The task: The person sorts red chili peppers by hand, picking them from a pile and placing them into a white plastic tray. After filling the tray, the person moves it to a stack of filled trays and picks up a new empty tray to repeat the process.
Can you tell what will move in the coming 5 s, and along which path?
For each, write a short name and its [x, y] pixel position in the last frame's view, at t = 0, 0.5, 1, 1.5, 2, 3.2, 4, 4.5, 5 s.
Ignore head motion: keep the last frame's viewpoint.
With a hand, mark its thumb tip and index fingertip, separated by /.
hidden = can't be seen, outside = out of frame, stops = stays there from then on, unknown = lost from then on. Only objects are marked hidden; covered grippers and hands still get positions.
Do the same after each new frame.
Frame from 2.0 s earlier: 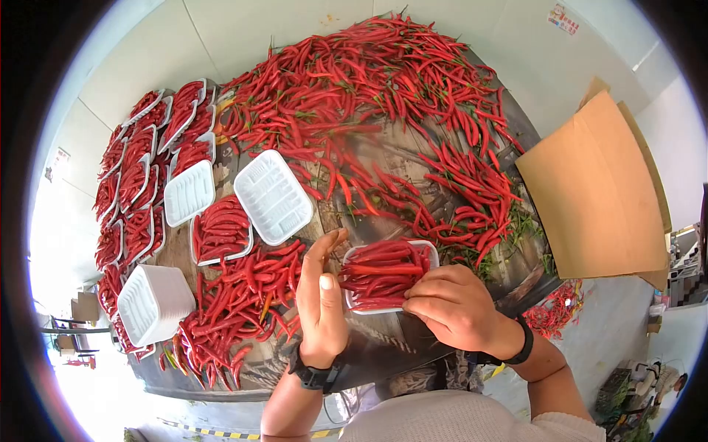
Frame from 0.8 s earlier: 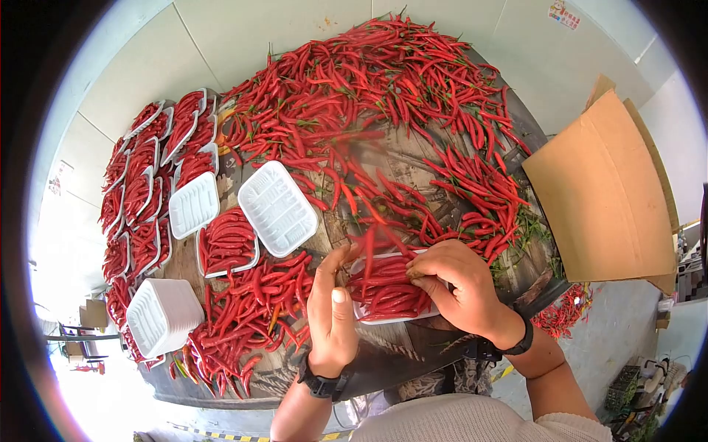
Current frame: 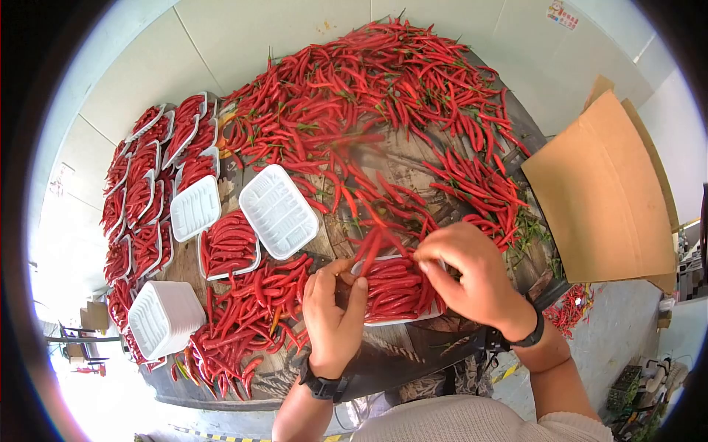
white plastic tray filled with red chilies: [397, 288] [397, 288] [397, 288] [408, 287] [411, 286] [307, 261] [81, 265] [88, 270] [112, 251]
left hand: [359, 283]/[347, 264] [345, 278]/[332, 263] [340, 276]/[325, 248] [411, 337]/[394, 241] [397, 327]/[424, 240] [309, 313]/[290, 179] [99, 301]/[60, 219] [101, 302]/[74, 240] [118, 278]/[107, 228]
right hand: [425, 263]/[424, 255] [400, 245]/[392, 220] [413, 231]/[403, 216] [465, 286]/[461, 270] [474, 298]/[469, 282] [469, 309]/[466, 295] [448, 315]/[444, 302] [418, 322]/[414, 306] [414, 309]/[412, 294]

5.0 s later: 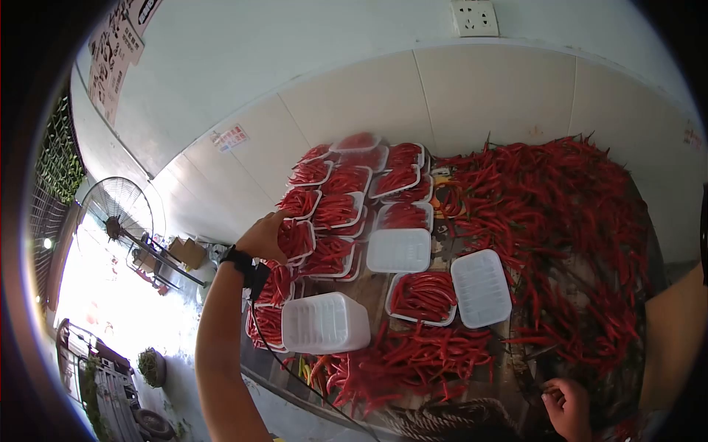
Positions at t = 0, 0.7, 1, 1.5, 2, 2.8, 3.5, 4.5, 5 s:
white plastic tray filled with red chilies: [292, 240] [285, 220] [284, 226] stops
white plastic tray: [481, 288] [481, 288] [481, 288] [481, 288] [481, 288] [478, 286] [529, 425] [525, 408] [523, 405]
long red chili pepper: hidden hidden hidden hidden hidden hidden [536, 342] [529, 345] [531, 393]
left hand: [283, 264]/[290, 216] [275, 243]/[287, 199] [274, 248]/[287, 204] [276, 250]/[289, 203] [264, 230]/[264, 184] [501, 434]/[494, 432] outside [511, 435]/[525, 388] [509, 437]/[517, 388]
right hand: [544, 394]/[547, 384] [542, 388]/[546, 378] [543, 384]/[546, 374] [539, 386]/[545, 374] [550, 384]/[553, 377] [503, 300]/[515, 300] [554, 402]/[556, 395] [541, 347]/[544, 337] [551, 400]/[553, 390]

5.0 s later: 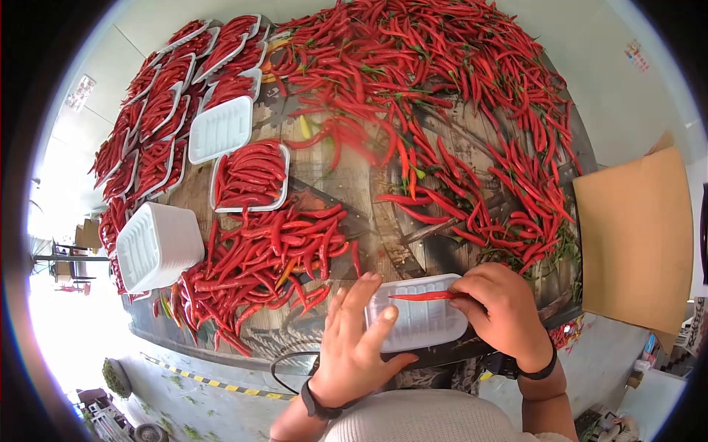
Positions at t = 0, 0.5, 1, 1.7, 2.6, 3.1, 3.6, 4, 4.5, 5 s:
long red chili pepper: [424, 296] [407, 289] [404, 283] stops
red chili pepper: [403, 200] [403, 200] [403, 200] [404, 197] [403, 300] [397, 297] [397, 292] [404, 291] stops
short red chili pepper: [338, 340] [338, 340] [338, 340] [338, 340] [337, 340] [299, 313] hidden hidden hidden hidden
curved red chili pepper: [424, 218] [424, 218] [424, 218] [424, 218] [424, 218] [424, 218] [424, 218] [424, 218] [417, 216] [399, 310]
left hand: [412, 356]/[388, 295] [409, 344]/[367, 288] [407, 339]/[370, 283] [393, 358]/[280, 331] [328, 358]/[311, 350] [288, 336]/[279, 330] [241, 260]/[228, 255] [328, 299]/[307, 284] [399, 303]/[395, 272] [365, 274]/[357, 247]
right hand: [459, 303]/[458, 289] [437, 297]/[438, 281] [435, 293]/[439, 280] [427, 205]/[427, 191] [432, 307]/[427, 301] [427, 308]/[425, 303] [426, 303]/[425, 294] [445, 284]/[447, 272] [442, 226]/[442, 213] [440, 321]/[430, 308]

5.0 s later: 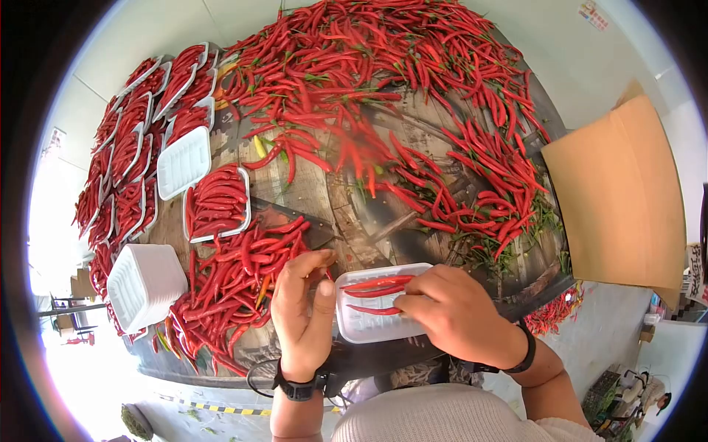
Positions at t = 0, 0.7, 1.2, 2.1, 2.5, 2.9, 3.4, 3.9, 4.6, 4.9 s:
small red chili pepper: [437, 227] [437, 227] [437, 227] [434, 232] [698, 238] hidden hidden hidden hidden hidden
thin red chili pepper: hidden hidden hidden hidden hidden hidden hidden [458, 220] [474, 201] hidden
left hand: [330, 280]/[320, 255] [355, 292]/[348, 262] [373, 310]/[365, 276] [378, 312]/[364, 280] [377, 316]/[366, 286] [377, 313]/[365, 285] [378, 310]/[357, 285] [381, 315]/[362, 289] [374, 317]/[362, 291] [381, 318]/[367, 292]
right hand: [420, 315]/[404, 304] [406, 309]/[401, 300] [409, 305]/[406, 295] [456, 240]/[458, 229] [688, 255]/[692, 249] [691, 220]/[695, 211] [473, 214]/[469, 205] [472, 220]/[465, 206] [491, 210]/[498, 203] unknown

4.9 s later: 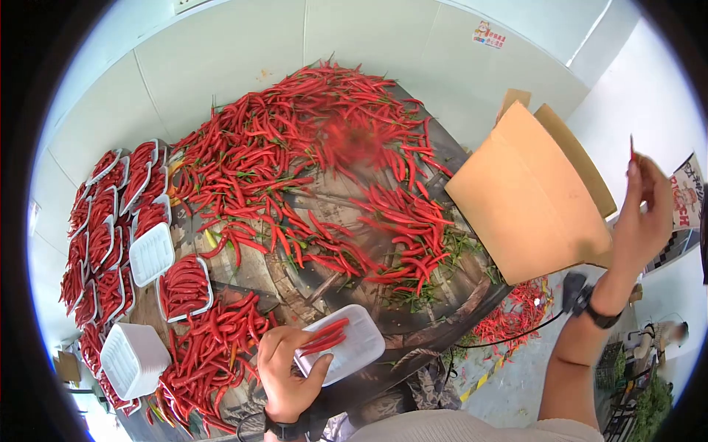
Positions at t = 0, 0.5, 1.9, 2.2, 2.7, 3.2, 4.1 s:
small red chili pepper with green stem: hidden hidden [411, 270] [411, 270] [416, 283] [424, 292] [288, 333]
small red chili pepper with green stem: hidden hidden [424, 275] [410, 283] stops
left hand: [327, 358]/[309, 339] [321, 354]/[298, 335] [326, 347]/[299, 332] [323, 348]/[297, 332] [326, 348]/[298, 334] [306, 343]/[293, 332] [335, 361]/[321, 348]
right hand: [635, 167]/[639, 154] [447, 287]/[442, 263] [446, 284]/[445, 273] [460, 277]/[456, 271] [422, 306]/[421, 287] [426, 305]/[428, 298] [347, 352]/[346, 340]

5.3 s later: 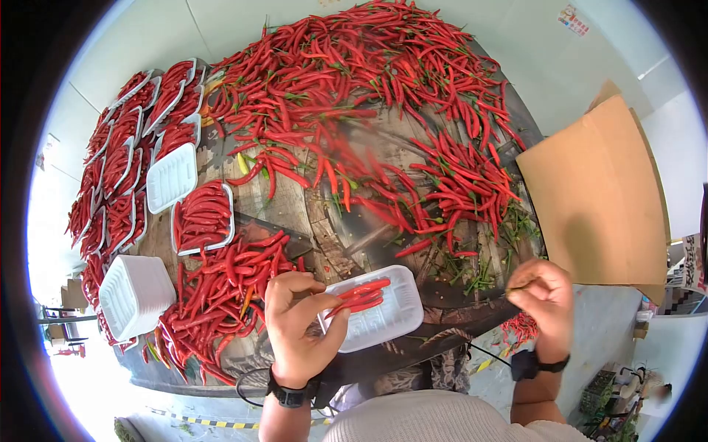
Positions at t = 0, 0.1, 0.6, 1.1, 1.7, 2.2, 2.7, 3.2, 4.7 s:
small red chili pepper with green stem: [341, 307] [348, 302] [365, 302] [340, 285] hidden hidden hidden hidden hidden
small red chili pepper with green stem: [466, 254] [466, 254] [461, 254] [483, 259] [367, 315] [363, 310] [367, 322] [338, 296] hidden
left hand: [340, 313]/[333, 303] [342, 312]/[337, 299] [339, 309]/[336, 296] [335, 305]/[329, 292] [364, 328]/[352, 306] [355, 324]/[349, 309] [364, 335]/[358, 320] [339, 306]/[332, 297] [379, 354]/[376, 295]
right hand: [509, 297]/[515, 285] [545, 292]/[548, 282] [478, 260]/[477, 252] [484, 265]/[485, 248] [372, 315]/[370, 299] [376, 310]/[380, 300] [403, 313]/[397, 309] [464, 273]/[474, 256] [507, 248]/[514, 232]

